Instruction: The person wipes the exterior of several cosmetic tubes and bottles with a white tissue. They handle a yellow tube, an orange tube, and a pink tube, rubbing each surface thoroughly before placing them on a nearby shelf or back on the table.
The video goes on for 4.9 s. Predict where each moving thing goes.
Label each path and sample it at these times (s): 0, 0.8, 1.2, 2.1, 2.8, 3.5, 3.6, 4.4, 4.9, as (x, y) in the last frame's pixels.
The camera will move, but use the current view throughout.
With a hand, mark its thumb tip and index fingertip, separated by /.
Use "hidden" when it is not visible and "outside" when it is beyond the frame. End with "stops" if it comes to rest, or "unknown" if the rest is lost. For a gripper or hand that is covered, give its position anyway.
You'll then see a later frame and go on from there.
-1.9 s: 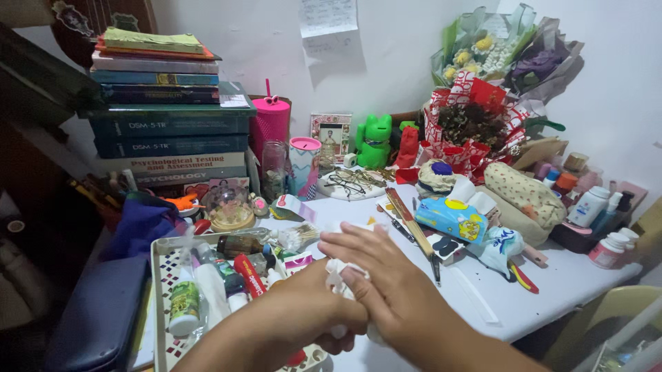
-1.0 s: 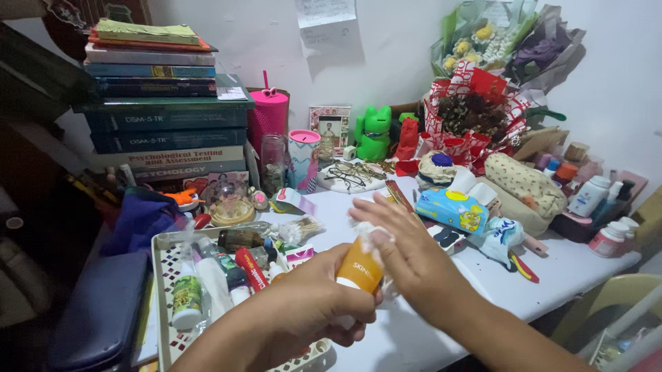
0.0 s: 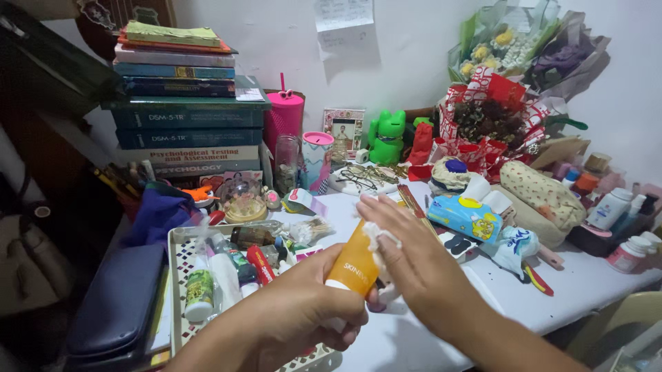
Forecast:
orange tube with white cap: (357, 261) (370, 273) (355, 236) (366, 268) (357, 274) (355, 278) (353, 282) (353, 274) (361, 280)
crumpled white tissue: (381, 248) (417, 259) (380, 256) (416, 234) (424, 235) (423, 245) (424, 248) (425, 247) (417, 247)
left hand: (359, 320)/(371, 286) (375, 279)/(378, 289) (350, 241)/(356, 270) (354, 257)/(369, 284) (345, 259)/(351, 296) (340, 265)/(354, 292) (342, 271)/(354, 300) (341, 259)/(347, 295) (353, 263)/(360, 297)
right hand: (379, 240)/(357, 208) (421, 219)/(401, 223) (370, 235)/(349, 251) (402, 218)/(385, 223) (406, 229)/(389, 230) (404, 238)/(391, 237) (405, 243)/(394, 240) (411, 239)/(391, 234) (412, 202)/(381, 228)

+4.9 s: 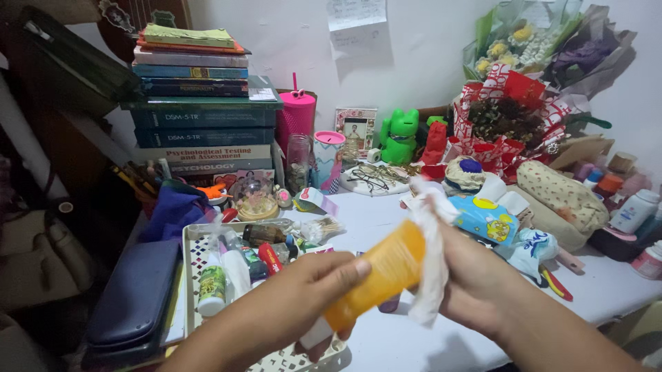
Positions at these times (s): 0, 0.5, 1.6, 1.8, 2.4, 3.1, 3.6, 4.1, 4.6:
orange tube with white cap: (373, 279) (396, 255) (389, 265) (373, 253) (350, 255) (354, 214) (332, 210) (331, 244) (343, 231)
crumpled white tissue: (430, 248) (423, 257) (408, 199) (407, 198) (349, 224) (337, 273) (333, 263) (390, 269) (400, 277)
left hand: (366, 262)/(373, 296) (381, 248)/(391, 286) (366, 228)/(378, 265) (339, 229)/(394, 259) (340, 221)/(374, 225) (327, 232)/(363, 238) (316, 207)/(348, 213) (329, 210)/(336, 211) (333, 209)/(350, 209)
right hand: (426, 202)/(394, 228) (434, 203)/(390, 200) (393, 212)/(373, 236) (401, 204)/(388, 209) (355, 236)/(339, 206) (346, 279)/(314, 233) (341, 259)/(319, 218) (392, 221)/(358, 221) (402, 220)/(377, 244)

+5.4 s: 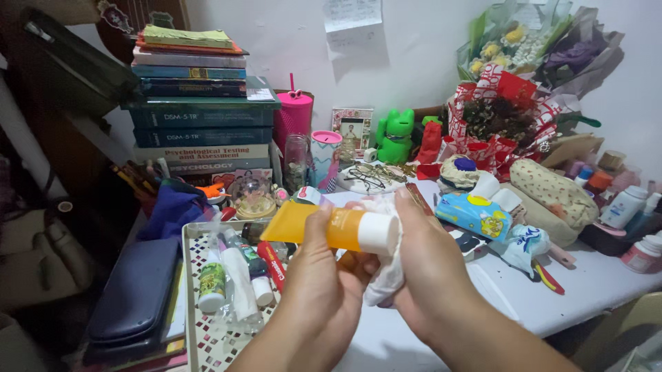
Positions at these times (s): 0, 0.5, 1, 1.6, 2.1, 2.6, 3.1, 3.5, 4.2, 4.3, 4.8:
orange tube with white cap: (331, 228) (318, 207) (326, 204) (334, 233) (343, 245) (348, 198) (360, 241) (351, 257) (362, 283) (369, 287) (379, 252)
crumpled white tissue: (387, 253) (387, 239) (378, 273) (368, 251) (365, 219) (374, 201) (402, 241) (351, 200) (397, 212) (404, 209) (406, 181)
left hand: (320, 205)/(346, 212) (333, 193)/(341, 213) (326, 197)/(339, 208) (316, 187)/(352, 211) (313, 192)/(349, 208) (346, 189)/(341, 179) (389, 234)/(381, 217) (370, 284)/(368, 270) (399, 258)/(393, 276) (405, 257)/(400, 272) (378, 219)/(398, 242)
right hand: (408, 188)/(371, 202) (371, 210)/(359, 223) (364, 220)/(354, 240) (375, 215)/(356, 227) (354, 218)/(334, 241) (375, 208)/(358, 206) (398, 188)/(374, 198) (356, 205)/(358, 223) (394, 169)/(362, 201) (401, 159)/(387, 207) (426, 142)/(399, 147)

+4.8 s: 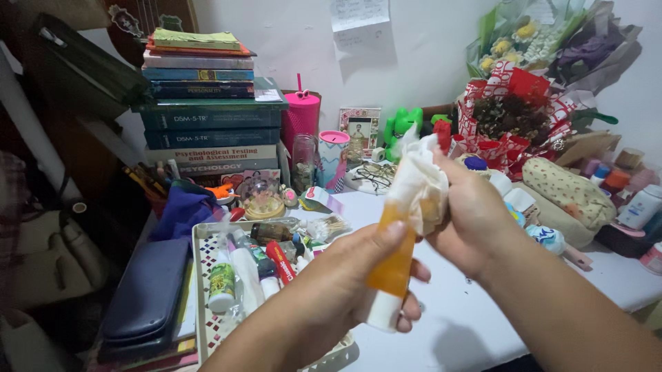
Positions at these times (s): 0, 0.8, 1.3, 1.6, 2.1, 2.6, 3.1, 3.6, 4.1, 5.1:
orange tube with white cap: (393, 258) (357, 198) (384, 270) (361, 253) (351, 201) (348, 214) (347, 234) (365, 219) (345, 252) (338, 253)
crumpled white tissue: (419, 186) (354, 219) (391, 207) (410, 201) (389, 197) (369, 193) (392, 231) (395, 230) (399, 229) (360, 230)
left hand: (392, 225)/(412, 248) (339, 211)/(366, 217) (368, 232)/(400, 279) (332, 224)/(377, 248) (337, 207)/(368, 222) (345, 197)/(374, 205) (333, 205)/(356, 217) (374, 227)/(359, 205) (321, 227)/(345, 232) (345, 205)/(358, 221)
right hand: (439, 146)/(412, 152) (361, 242)/(359, 206) (394, 181)/(390, 215) (426, 167)/(407, 174) (348, 245)/(333, 207) (372, 204)/(357, 212) (410, 182)/(370, 193) (395, 202)/(362, 226) (412, 182)/(404, 179) (344, 226)/(352, 246)

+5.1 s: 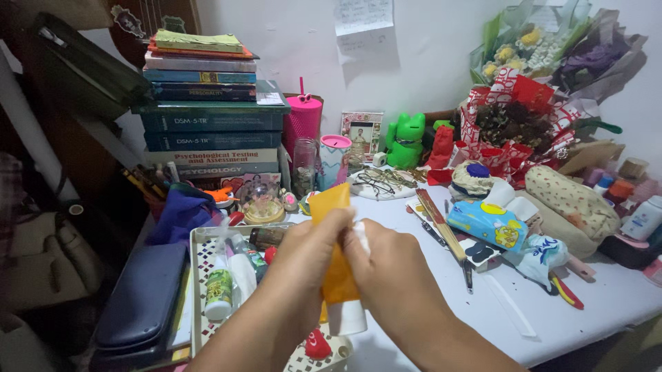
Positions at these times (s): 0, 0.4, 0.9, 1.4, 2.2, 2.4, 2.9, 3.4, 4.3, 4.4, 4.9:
orange tube with white cap: (337, 258) (326, 205) (370, 261) (375, 281) (353, 304) (363, 272) (363, 267) (356, 278) (379, 267) (370, 252) (348, 236)
crumpled white tissue: (360, 236) (340, 209) (382, 246) (377, 270) (362, 232) (390, 236) (414, 240) (360, 223) (401, 269) (401, 259) (375, 247)
left hand: (346, 210)/(359, 226) (314, 200)/(347, 215) (345, 210)/(374, 215) (351, 218)/(376, 224) (340, 230)/(336, 206) (370, 252)/(348, 196) (376, 297)/(363, 273) (365, 321)/(351, 284) (398, 309)/(386, 242) (390, 281)/(380, 223) (354, 201)/(367, 218)
right hand: (344, 231)/(352, 252) (343, 222)/(350, 197) (383, 192)/(364, 200) (378, 191)/(353, 215) (357, 215)/(336, 223) (374, 205)/(362, 204) (423, 197)/(409, 201) (365, 218)/(364, 237) (419, 198)/(382, 230) (417, 203)/(366, 225) (362, 221)/(341, 238)

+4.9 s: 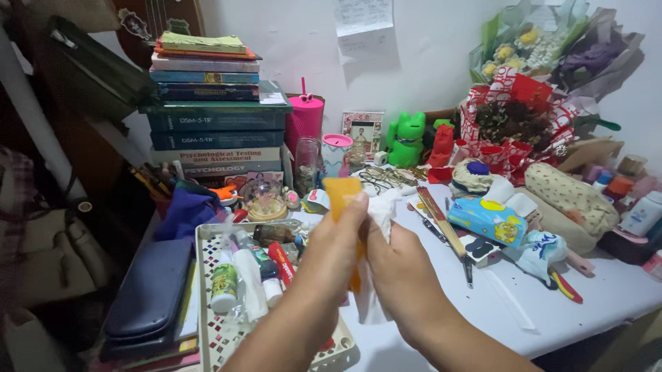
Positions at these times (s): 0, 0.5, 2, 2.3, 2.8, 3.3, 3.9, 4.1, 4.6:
orange tube with white cap: (350, 232) (348, 256) (332, 270) (321, 271) (330, 279) (318, 260) (342, 229) (323, 235) (312, 211)
crumpled white tissue: (376, 243) (388, 303) (352, 224) (370, 229) (342, 232) (331, 221) (364, 303) (356, 259) (312, 243)
left hand: (355, 198)/(368, 215) (331, 188)/(363, 216) (339, 228)/(337, 225) (307, 199)/(322, 226) (313, 198)/(341, 217) (308, 196)/(332, 208) (376, 250)/(367, 245) (341, 229)/(344, 238) (311, 229)/(343, 234)
right hand: (364, 218)/(343, 235) (358, 229)/(330, 260) (349, 229)/(336, 224) (377, 225)/(363, 200) (333, 238)/(324, 220) (338, 236)/(328, 240) (333, 278)/(328, 284) (325, 281)/(329, 263) (320, 240)/(311, 208)

